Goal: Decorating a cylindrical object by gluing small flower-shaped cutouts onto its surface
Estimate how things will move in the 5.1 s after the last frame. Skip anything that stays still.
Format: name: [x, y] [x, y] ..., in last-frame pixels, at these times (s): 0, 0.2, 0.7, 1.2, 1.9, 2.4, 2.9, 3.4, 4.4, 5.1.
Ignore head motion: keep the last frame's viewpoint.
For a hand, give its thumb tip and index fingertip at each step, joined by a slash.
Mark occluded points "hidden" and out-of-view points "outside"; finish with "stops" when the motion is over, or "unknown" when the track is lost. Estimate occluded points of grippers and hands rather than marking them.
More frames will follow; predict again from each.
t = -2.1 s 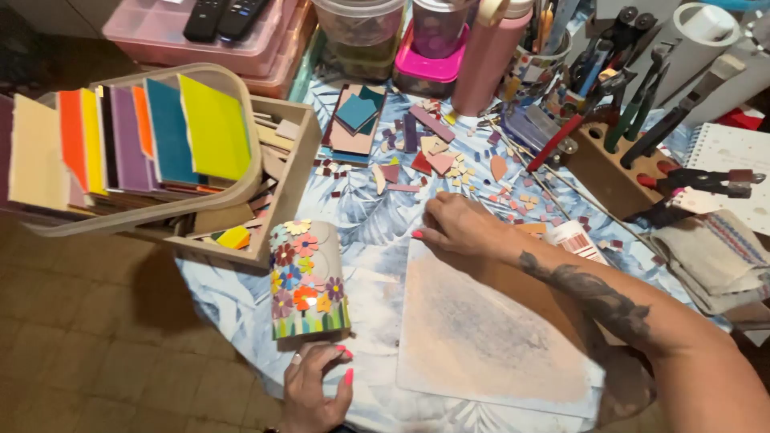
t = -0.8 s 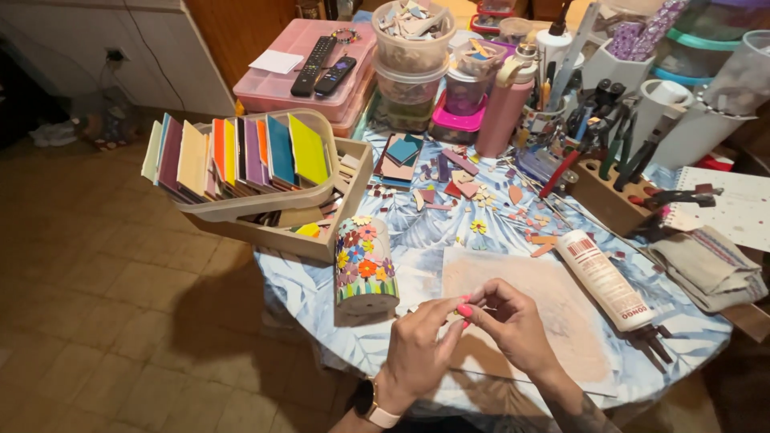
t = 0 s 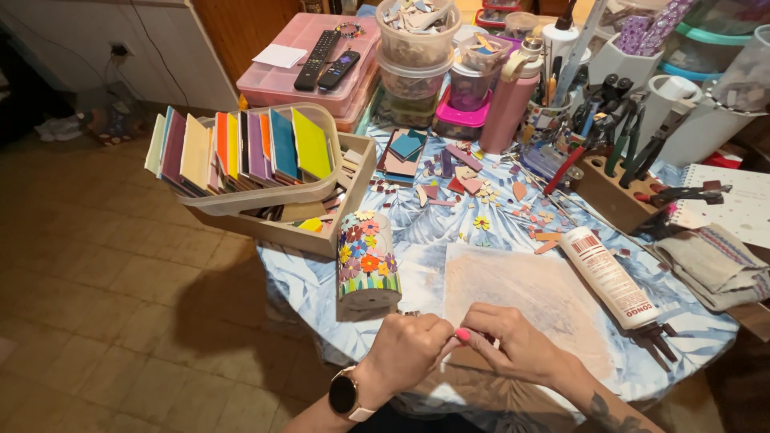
left hand: [462, 339]/[438, 342] [462, 337]/[444, 344] [476, 349]/[466, 341] [471, 425]/[481, 366] [457, 374]/[474, 361] [456, 376]/[473, 362] [474, 334]/[486, 305] [488, 349]/[490, 318] [478, 420]/[479, 366] [481, 336]/[489, 305]
right hand: [461, 332]/[465, 345] [468, 333]/[474, 342] [480, 337]/[491, 350] [514, 341]/[533, 352] [525, 353]/[539, 360] [505, 340]/[519, 341] [487, 319]/[483, 337] [497, 322]/[498, 344] [484, 330]/[494, 336] [517, 311]/[526, 326]

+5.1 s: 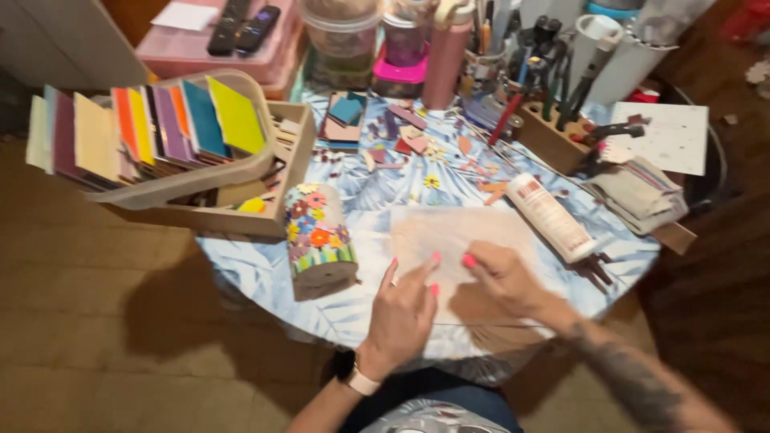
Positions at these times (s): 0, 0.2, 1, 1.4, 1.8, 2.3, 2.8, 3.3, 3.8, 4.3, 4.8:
small yellow-green tile piece: hidden [444, 266] [443, 273] [441, 273] [438, 274] hidden hidden hidden [442, 296] hidden hidden
left hand: [434, 291]/[439, 260] [432, 282]/[448, 257] [438, 287]/[439, 276] [438, 287]/[439, 266] [435, 287]/[436, 267] [453, 348]/[442, 315] [440, 368]/[438, 320] [445, 364]/[434, 314] [438, 308]/[444, 285] [455, 336]/[447, 301] [452, 372]/[444, 317]
right hand: [467, 262]/[477, 274] [449, 268]/[454, 286] [447, 261]/[457, 281] [445, 262]/[453, 282] [443, 261]/[447, 285] [471, 302]/[489, 303] [391, 254]/[405, 258] [494, 282]/[507, 292] [445, 292]/[444, 309] [475, 307]/[482, 312] [408, 259]/[416, 259]

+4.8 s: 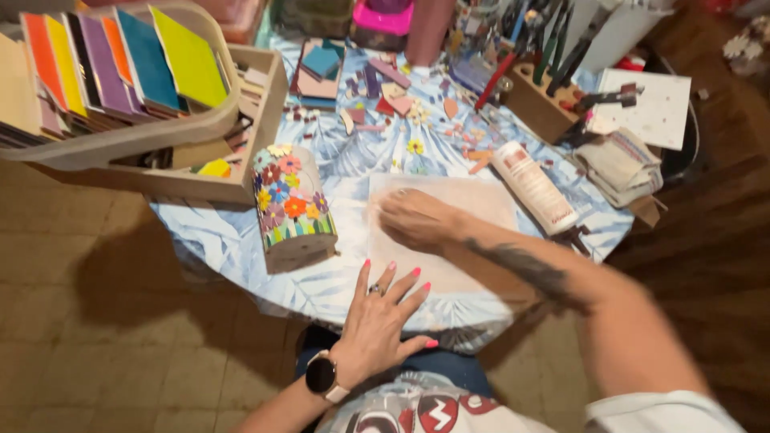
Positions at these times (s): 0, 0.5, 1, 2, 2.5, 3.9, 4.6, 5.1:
left hand: [435, 348]/[427, 294] [445, 298]/[445, 268] [436, 289]/[439, 269] [430, 341]/[425, 294] [428, 336]/[423, 292] [419, 287]/[423, 265] [420, 339]/[413, 295] [424, 345]/[412, 297]
right hand: [389, 233]/[397, 233] [465, 274]/[464, 285] [443, 275]/[438, 290] [417, 263]/[428, 267] [441, 282]/[454, 284] [427, 271]/[435, 291] [399, 233]/[409, 239] [495, 300]/[505, 298]

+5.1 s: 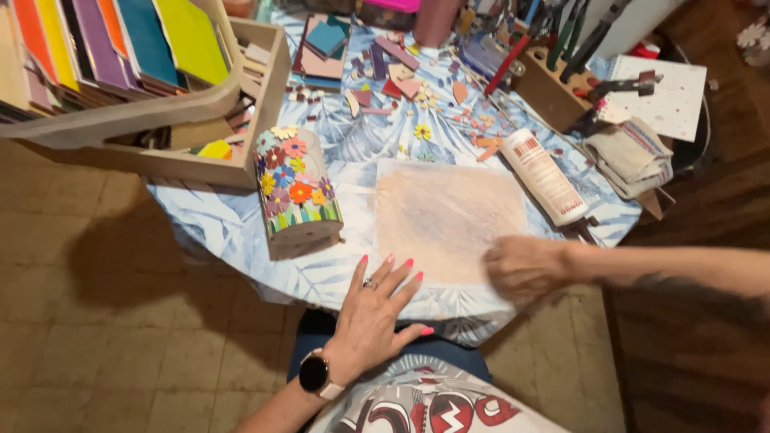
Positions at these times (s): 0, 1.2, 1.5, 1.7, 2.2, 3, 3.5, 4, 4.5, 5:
white glue bottle: [544, 178] [544, 178] [544, 178] [544, 178] [544, 178] [544, 178] [544, 178] [544, 178] [542, 176] [600, 95]
small yellow-green tile piece: hidden [425, 258] [426, 252] [428, 248] [430, 237] [430, 229] [439, 249] [446, 268] [424, 257] [423, 238]
left hand: [429, 329]/[419, 281] [420, 269]/[420, 251] [422, 299]/[418, 267] [423, 303]/[417, 268] [428, 249]/[432, 224] [424, 242]/[429, 223] [442, 259]/[439, 250] [450, 278]/[443, 276] [425, 263]/[422, 253] [431, 245]/[416, 239]
right hand: [501, 286]/[511, 285] [428, 250]/[434, 265] [389, 208]/[401, 210] [422, 249]/[428, 248] [438, 233]/[435, 251] [442, 225]/[432, 244] [450, 245]/[450, 244] [458, 283]/[452, 260] [527, 198]/[565, 182] [576, 155]/[575, 109]

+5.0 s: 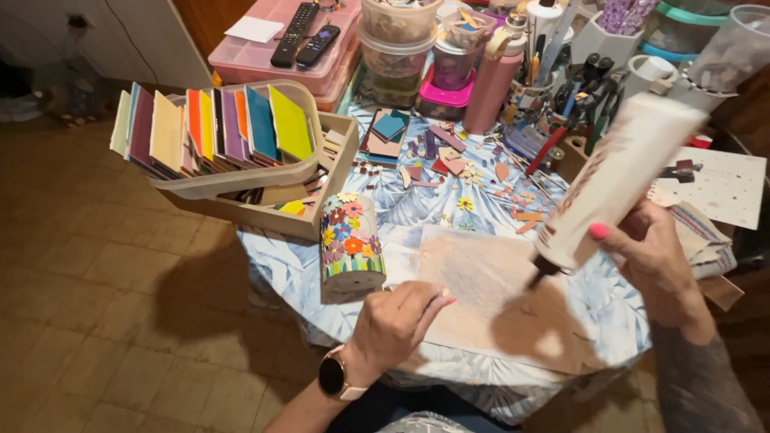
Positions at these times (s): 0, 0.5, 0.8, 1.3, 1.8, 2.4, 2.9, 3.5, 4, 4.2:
white glue bottle: [614, 183] [605, 202] [590, 205] [592, 214] [586, 213] [587, 256] stops
small yellow-green tile piece: [445, 292] [445, 295] [446, 299] [448, 301] [453, 304] [425, 286] [412, 257] [417, 248] [386, 229] [367, 220]
left hand: [452, 299]/[439, 292] [450, 303]/[439, 296] [450, 306]/[440, 299] [454, 306]/[442, 304] [458, 315]/[450, 309] [416, 285]/[430, 283] [407, 264]/[423, 262] [395, 265]/[431, 269] [387, 283]/[411, 278] [382, 299]/[397, 287]
right hand: [591, 232]/[592, 193] [561, 261]/[579, 198] [548, 264]/[572, 201] [544, 273]/[558, 211] [552, 270]/[569, 219] [462, 293]/[465, 274] [415, 258]/[415, 248] [419, 252]/[422, 243] [393, 232]/[390, 224] [374, 224]/[371, 215]

